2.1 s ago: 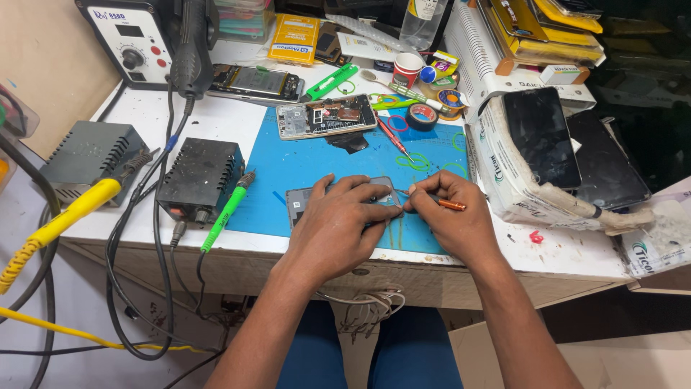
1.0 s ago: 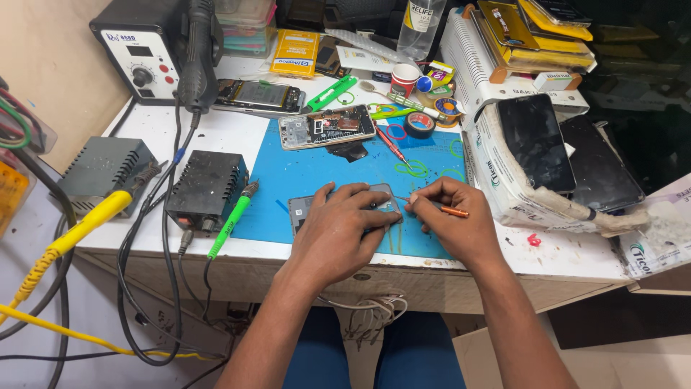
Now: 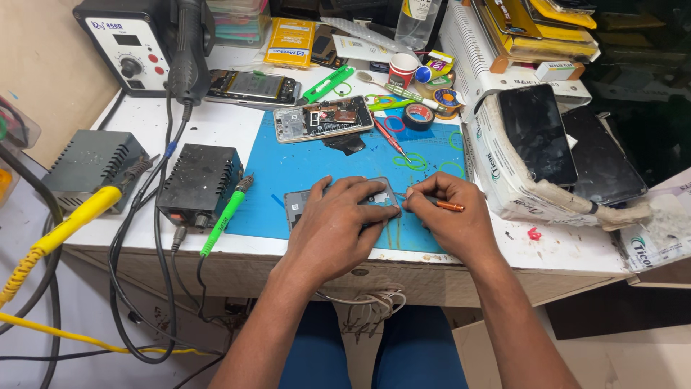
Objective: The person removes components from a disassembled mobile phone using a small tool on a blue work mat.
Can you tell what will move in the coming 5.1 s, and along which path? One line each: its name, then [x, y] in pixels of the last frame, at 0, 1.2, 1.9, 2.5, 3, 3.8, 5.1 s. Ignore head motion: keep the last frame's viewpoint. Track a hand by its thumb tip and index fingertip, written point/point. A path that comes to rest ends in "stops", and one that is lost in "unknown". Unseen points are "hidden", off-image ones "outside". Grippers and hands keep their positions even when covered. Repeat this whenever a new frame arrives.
thin orange-handled precision tool: [433, 202] [434, 200] [431, 200] [432, 201] [430, 201] [432, 199] [435, 185]
right hand: [411, 195]/[410, 197] [412, 194]/[411, 197] [411, 192]/[410, 195] [410, 192]/[410, 194] [409, 191]/[409, 193] [411, 191]/[411, 194] [411, 165]/[421, 159]

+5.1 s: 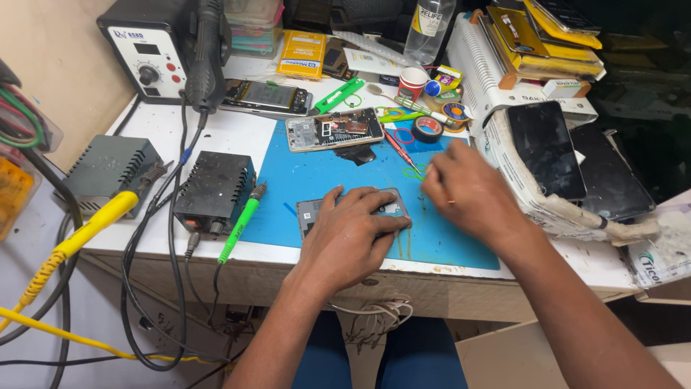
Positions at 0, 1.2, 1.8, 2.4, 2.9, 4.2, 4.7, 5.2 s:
thin orange-handled precision tool: [445, 194] [442, 206] [439, 203] [552, 179] [588, 146] [626, 287] hidden hidden
right hand: [421, 174]/[431, 169] [421, 198]/[420, 201] [418, 197]/[418, 200] [525, 169]/[518, 165] [505, 170]/[582, 137] [584, 258]/[601, 261] [463, 320]/[464, 321] [472, 312]/[474, 310]

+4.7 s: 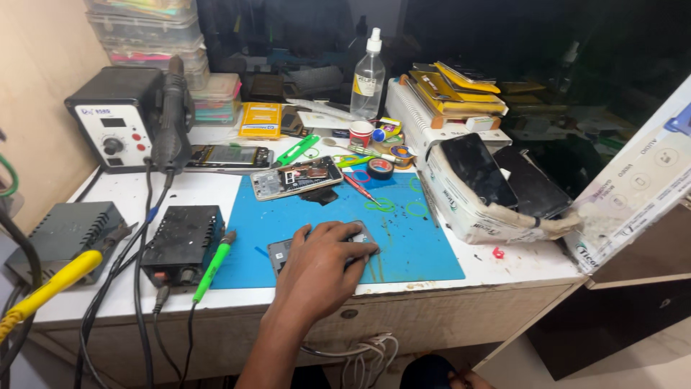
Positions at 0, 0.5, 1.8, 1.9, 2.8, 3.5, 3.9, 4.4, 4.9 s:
right hand: [451, 355]/[453, 356] [457, 343]/[460, 342] [390, 230]/[390, 232] stops

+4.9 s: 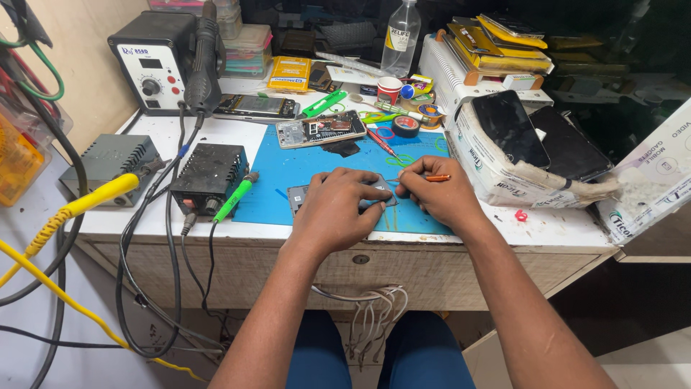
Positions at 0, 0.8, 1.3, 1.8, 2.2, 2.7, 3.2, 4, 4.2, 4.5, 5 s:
right hand: [402, 175]/[403, 183] [402, 174]/[403, 182] [402, 176]/[403, 182] [402, 175]/[403, 183] [402, 174]/[404, 182] [401, 173]/[403, 181] [400, 172]/[400, 179] [401, 166]/[400, 169] [402, 177]/[400, 175] stops

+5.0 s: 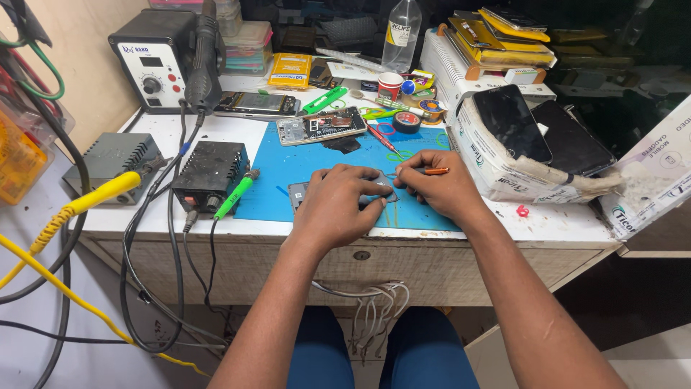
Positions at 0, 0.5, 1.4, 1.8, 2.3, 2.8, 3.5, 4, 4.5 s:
thin orange-handled precision tool: [420, 172] [421, 173] [420, 173] [421, 171] [419, 172] [422, 171] [420, 171] [423, 165] [404, 168]
right hand: [402, 172]/[400, 175] [402, 174]/[399, 176] [401, 171]/[400, 175] [402, 171]/[400, 175] [400, 170]/[399, 174] [401, 168]/[402, 174] [399, 169]/[399, 174] [402, 163]/[401, 165] [388, 174]/[390, 168]

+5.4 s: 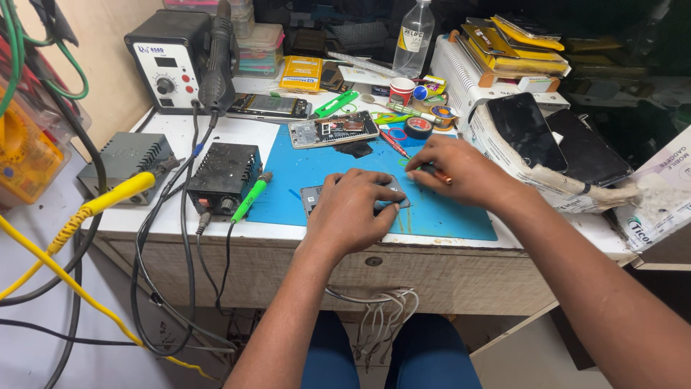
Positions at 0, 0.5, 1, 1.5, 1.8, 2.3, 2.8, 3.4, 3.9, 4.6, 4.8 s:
thin orange-handled precision tool: [432, 171] [407, 175] [455, 162] [431, 177] stops
left hand: [391, 210]/[400, 201] [392, 210]/[399, 199] [391, 210]/[399, 203] [395, 211]/[385, 183] stops
right hand: [413, 181]/[413, 172] [402, 179]/[408, 176] [434, 166]/[443, 165] [412, 176]/[413, 171] [417, 177]/[417, 180] stops

